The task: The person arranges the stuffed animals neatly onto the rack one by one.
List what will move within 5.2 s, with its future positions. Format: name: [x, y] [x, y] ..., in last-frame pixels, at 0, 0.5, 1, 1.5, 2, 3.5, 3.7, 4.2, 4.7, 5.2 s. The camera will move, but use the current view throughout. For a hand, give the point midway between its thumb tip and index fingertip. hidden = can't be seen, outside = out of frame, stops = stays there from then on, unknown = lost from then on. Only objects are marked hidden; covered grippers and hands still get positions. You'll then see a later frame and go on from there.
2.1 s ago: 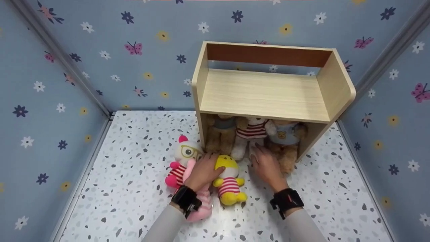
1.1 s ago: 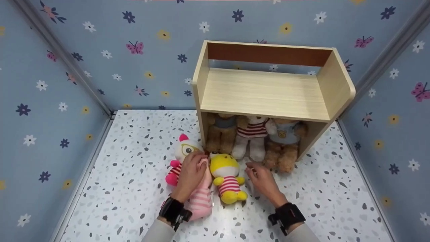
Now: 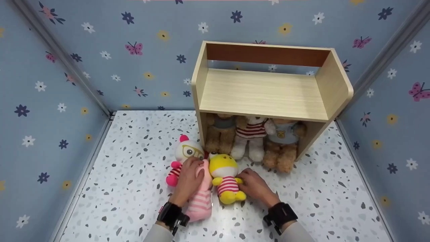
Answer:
yellow frog plush: [226, 178] [226, 176] [228, 175] [232, 163] [234, 165] [308, 89] [311, 73] [306, 67] [310, 66] [312, 65]
left hand: [198, 163] [199, 163] [205, 158] [209, 146] [219, 147] [210, 154] [208, 155] [203, 157] [202, 158] [199, 159]
right hand: [231, 177] [234, 176] [237, 173] [243, 163] [245, 155] [322, 75] [329, 56] [322, 48] [326, 47] [333, 48]

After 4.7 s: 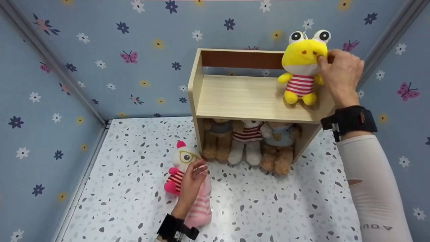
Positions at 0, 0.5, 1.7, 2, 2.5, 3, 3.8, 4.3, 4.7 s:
pink frog plush: [202, 195] [202, 195] [200, 193] [202, 192] [203, 191] [207, 188] [229, 182] [233, 183] [234, 182]
left hand: [200, 163] [197, 164] [186, 168] [190, 169] [193, 171] [195, 166] [215, 161] [220, 160] [221, 160]
right hand: [316, 51] [323, 52] [334, 106] [328, 116] [310, 132] [296, 140] [248, 158] [238, 159] [235, 158]

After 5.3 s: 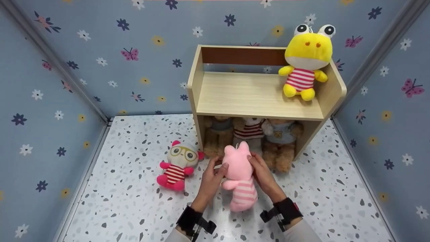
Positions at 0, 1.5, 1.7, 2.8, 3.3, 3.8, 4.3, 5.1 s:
pink frog plush: [240, 176] [222, 164] [224, 163] [237, 161] [234, 163] [236, 167] [241, 163] [262, 87]
left hand: [220, 157] [204, 152] [206, 152] [217, 147] [217, 149] [221, 152] [217, 152] [207, 155]
right hand: [241, 151] [230, 168] [232, 166] [239, 163] [243, 157] [242, 154] [246, 149] [273, 76]

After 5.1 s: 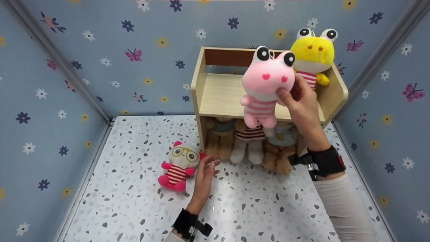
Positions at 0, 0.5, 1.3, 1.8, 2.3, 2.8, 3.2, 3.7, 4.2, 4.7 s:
pink frog plush: [265, 89] [267, 66] [268, 64] stops
left hand: [209, 156] [207, 157] [206, 159] [205, 158] [202, 157] [201, 155] [195, 151] [180, 152] [171, 160] [172, 170]
right hand: [276, 79] [278, 53] [278, 51] [282, 66] [276, 104] [274, 134] [271, 145] [272, 149] [270, 150] [267, 150]

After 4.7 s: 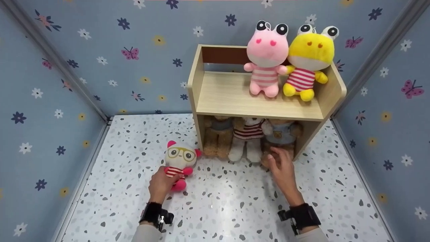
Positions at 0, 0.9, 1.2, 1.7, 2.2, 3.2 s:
panda plush with glasses: [178, 167] [215, 167] [224, 163] [233, 161] [241, 140] [227, 59]
left hand: [170, 169] [209, 170] [219, 167] [225, 166] [216, 170] [209, 178]
right hand: [265, 149] [245, 151] [236, 152] [236, 149] [249, 127] [236, 46]

